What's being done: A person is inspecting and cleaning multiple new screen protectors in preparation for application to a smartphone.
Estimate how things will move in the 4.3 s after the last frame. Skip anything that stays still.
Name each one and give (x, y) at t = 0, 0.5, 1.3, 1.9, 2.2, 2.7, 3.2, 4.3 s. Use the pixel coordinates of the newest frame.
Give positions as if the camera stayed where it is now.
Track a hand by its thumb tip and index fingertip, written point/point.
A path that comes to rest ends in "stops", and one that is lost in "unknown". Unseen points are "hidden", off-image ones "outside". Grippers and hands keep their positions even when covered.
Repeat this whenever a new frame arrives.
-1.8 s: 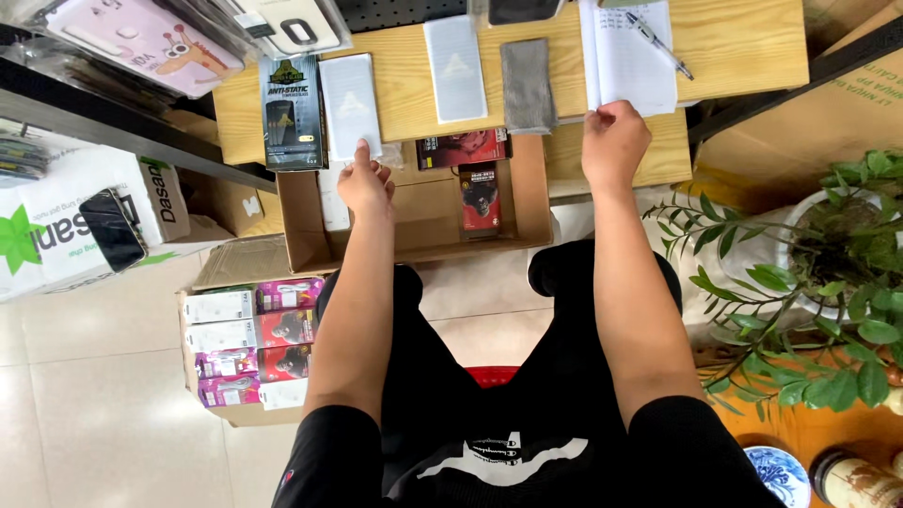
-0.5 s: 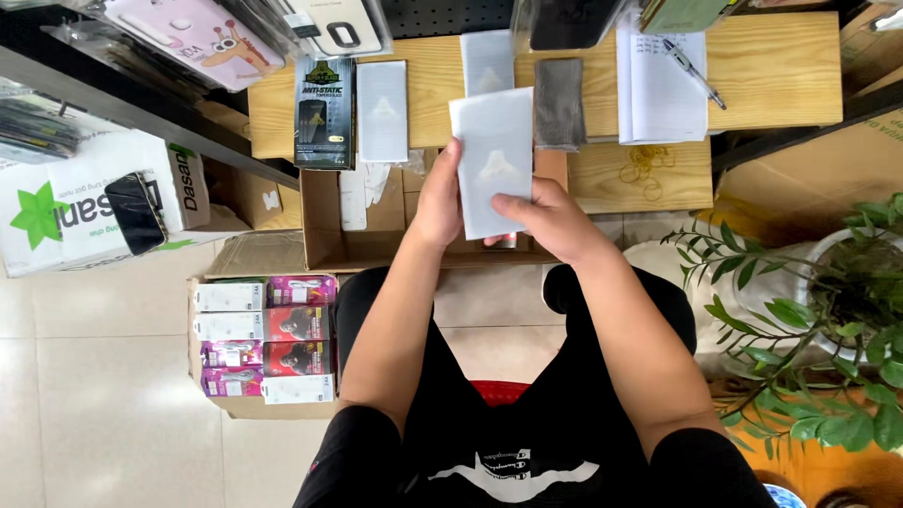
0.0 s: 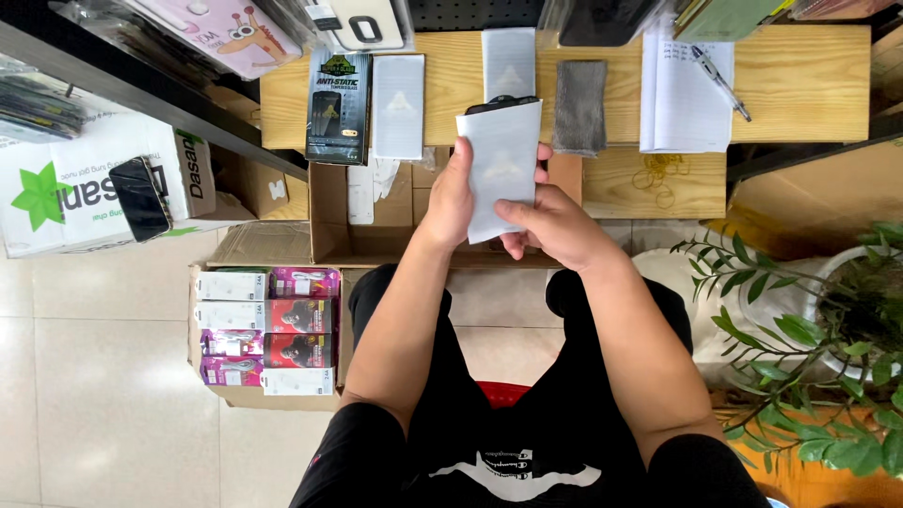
white translucent sleeve: (501, 169) (485, 178) (565, 276) (531, 249) (522, 229) (510, 214) (508, 209) (480, 190)
black Super Glass screen protector: (502, 158) (486, 144) (647, 160) (551, 211) (534, 216) (522, 207) (521, 203) (492, 187)
left hand: (464, 131)/(548, 152) (455, 124)/(528, 144) (557, 239)/(616, 256) (510, 184)/(585, 200) (501, 169)/(572, 193) (488, 169)/(557, 167) (493, 165)/(550, 173) (456, 145)/(515, 149)
right hand: (491, 201)/(496, 222) (516, 227)/(518, 226) (741, 128)/(694, 75) (607, 157)/(564, 134) (587, 153)/(565, 136) (628, 180)/(659, 201) (548, 204)/(547, 131) (493, 276)/(462, 215)

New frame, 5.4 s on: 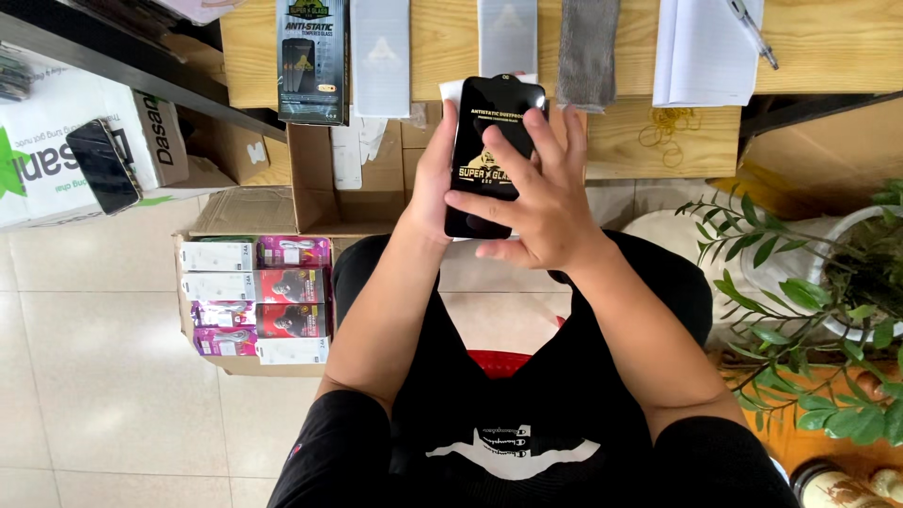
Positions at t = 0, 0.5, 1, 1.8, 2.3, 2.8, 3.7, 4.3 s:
white translucent sleeve: (485, 155) (512, 180) (509, 176) (501, 169) (500, 165) (458, 146) (437, 119) (465, 131)
black Super Glass screen protector: (492, 158) (522, 190) (517, 180) (512, 169) (514, 169) (474, 144) (439, 110) (466, 122)
left hand: (448, 99)/(519, 78) (497, 134)/(553, 156) (492, 130)/(547, 122) (466, 119)/(529, 124) (473, 114)/(521, 117) (428, 92)/(513, 107) (377, 75)/(400, 21) (400, 81)/(435, 42)
right hand: (481, 256)/(445, 194) (541, 203)/(514, 123) (523, 196)/(511, 109) (558, 172)/(568, 85) (554, 177)/(563, 92) (525, 220)/(505, 147) (524, 243)/(497, 183) (494, 260)/(464, 197)

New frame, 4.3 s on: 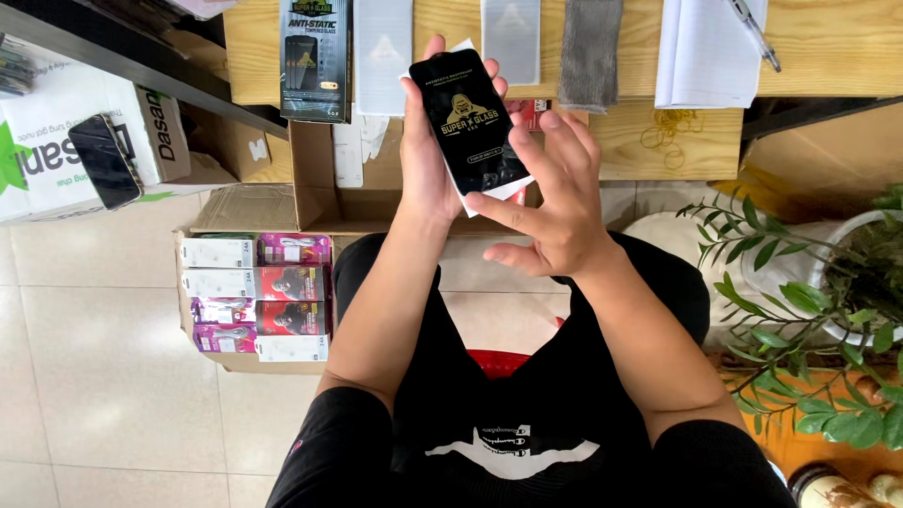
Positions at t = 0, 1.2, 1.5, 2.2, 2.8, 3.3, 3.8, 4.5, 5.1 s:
white translucent sleeve: (468, 130) (451, 138) (492, 162) (469, 150) (505, 178) (520, 146) (512, 136) (500, 126) (507, 130)
black Super Glass screen protector: (470, 121) (474, 128) (513, 155) (483, 139) (524, 170) (536, 167) (528, 158) (568, 165) (587, 163)
left hand: (405, 79)/(440, 41) (426, 81)/(449, 38) (491, 114)/(515, 72) (483, 94)/(490, 60) (517, 134)/(542, 92) (547, 196)/(527, 81) (548, 186)/(511, 75) (529, 146)/(501, 72) (536, 152)/(517, 81)
right hand: (496, 259)/(466, 196) (500, 259)/(467, 205) (532, 211)/(496, 159) (532, 231)/(500, 186) (557, 173)/(528, 116) (580, 151)/(547, 97) (572, 172)/(544, 109) (618, 142)/(573, 84) (665, 111)/(576, 86)

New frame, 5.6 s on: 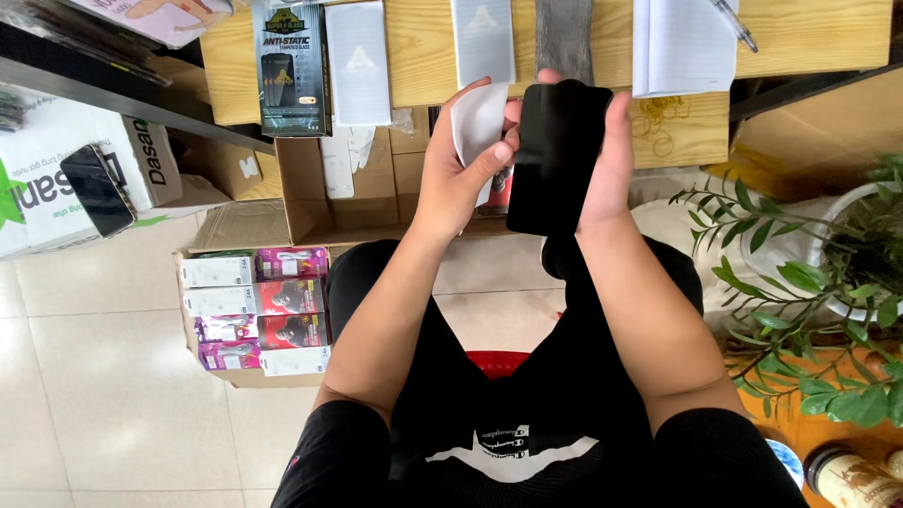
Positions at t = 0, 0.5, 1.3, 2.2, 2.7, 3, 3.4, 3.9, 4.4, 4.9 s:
left hand: (506, 146)/(485, 86) (506, 143)/(490, 91) (508, 145)/(507, 114) stops

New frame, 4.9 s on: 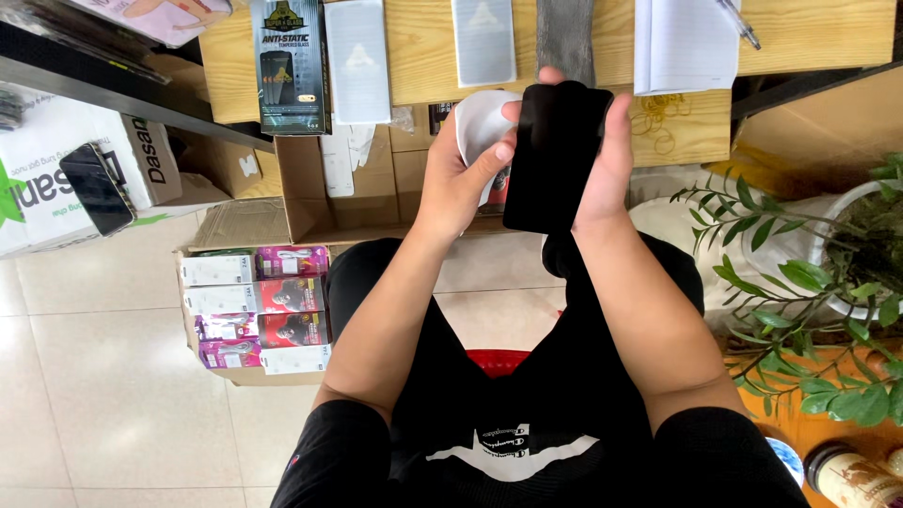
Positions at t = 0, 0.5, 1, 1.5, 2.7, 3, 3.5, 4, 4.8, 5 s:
white translucent sleeve: (484, 138) (488, 139) (476, 156) (473, 162) (466, 149) (466, 165) (463, 176) (450, 134) (448, 144) (478, 186)
black Super Glass screen protector: (556, 158) (527, 143) (500, 153) (486, 171) (481, 152) (493, 170) (492, 175) (478, 156) (478, 154) (500, 183)
folded grey cleaning cloth: (564, 40) (564, 40) (564, 40) (566, 47) (570, 85) (509, 122) (498, 128) (481, 167) (559, 115) (509, 128)
left hand: (510, 145)/(502, 113) (490, 136)/(507, 94) (477, 130)/(528, 104) (437, 128)/(524, 115) (449, 112)/(506, 99) (472, 129)/(501, 114) (473, 142)/(496, 118) (440, 116)/(486, 107) (451, 114)/(492, 89) (491, 149)/(506, 127)
right hand: (627, 98)/(543, 75) (544, 117)/(545, 64) (589, 70)/(579, 48) (574, 70)/(585, 52) (572, 96)/(581, 81) (513, 140)/(499, 127) (504, 167)/(476, 136) (469, 213)/(446, 178) (566, 140)/(562, 133) (505, 154)/(488, 135)

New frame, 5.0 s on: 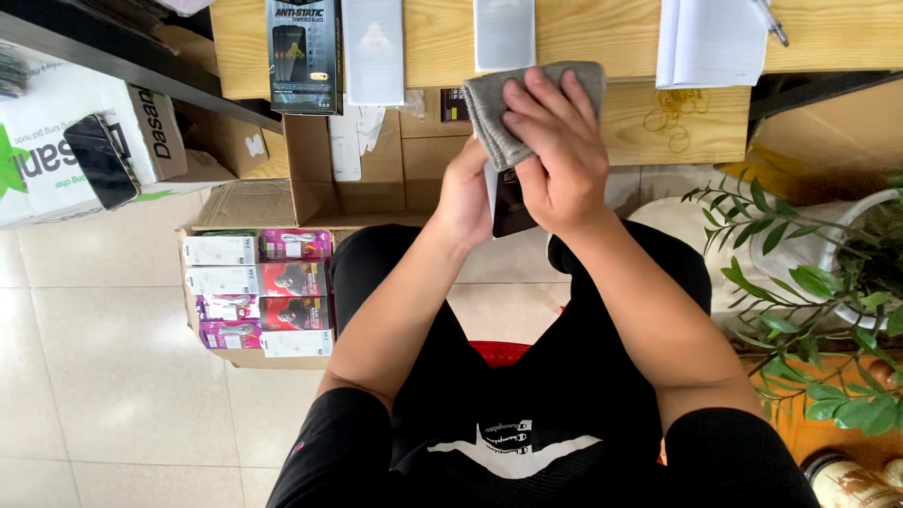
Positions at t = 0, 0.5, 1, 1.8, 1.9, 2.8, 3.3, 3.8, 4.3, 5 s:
white translucent sleeve: (491, 172) (480, 152) (465, 118) (406, 99) (444, 117) (398, 98) (405, 107) (445, 123) (486, 137) (514, 167)
black Super Glass screen protector: (514, 169) (511, 163) (502, 149) (447, 110) (475, 127) (441, 102) (444, 116) (469, 135) (500, 150) (528, 178)
folded grey cleaning cloth: (529, 110) (535, 103) (507, 140) (527, 164) (572, 106) (468, 202) (602, 91) (586, 35) stops
left hand: (507, 134)/(523, 112) (494, 122)/(528, 103) (470, 119)/(495, 108) (405, 73)/(455, 36) (443, 88)/(491, 59) (387, 72)/(456, 26) (381, 80)/(488, 53) (420, 94)/(490, 64) (455, 105)/(532, 86) (495, 122)/(531, 135)
right hand: (523, 138)/(506, 118) (547, 125)/(541, 101) (491, 171)/(475, 151) (551, 159)/(550, 140) (580, 128)/(586, 107) (469, 236)/(444, 225) (642, 51)/(617, 60) (601, 51)/(627, 6) (619, 35)/(583, 65) (579, 149)/(502, 103)

